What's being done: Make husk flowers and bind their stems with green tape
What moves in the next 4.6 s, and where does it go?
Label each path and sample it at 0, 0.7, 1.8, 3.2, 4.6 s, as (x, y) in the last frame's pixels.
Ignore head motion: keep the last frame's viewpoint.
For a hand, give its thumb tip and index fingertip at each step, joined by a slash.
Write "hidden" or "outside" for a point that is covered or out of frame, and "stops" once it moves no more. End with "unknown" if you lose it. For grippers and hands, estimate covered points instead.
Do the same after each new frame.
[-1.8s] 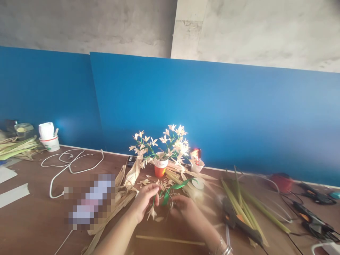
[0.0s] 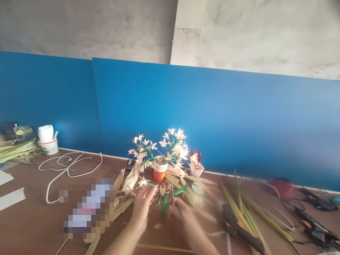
husk flower with green stem: (145, 183) (150, 197) (155, 196) (166, 188) (170, 197)
scissors: (173, 198) (170, 199) (169, 207) (161, 223) hidden
left hand: (156, 187)/(156, 192) (164, 195)/(163, 198) (164, 194)/(162, 198) (167, 199)/(167, 203) (164, 204)/(169, 204)
right hand: (168, 206)/(169, 205) (163, 206)/(162, 212) (158, 210)/(163, 220) (167, 208)/(163, 208) (171, 206)/(174, 215)

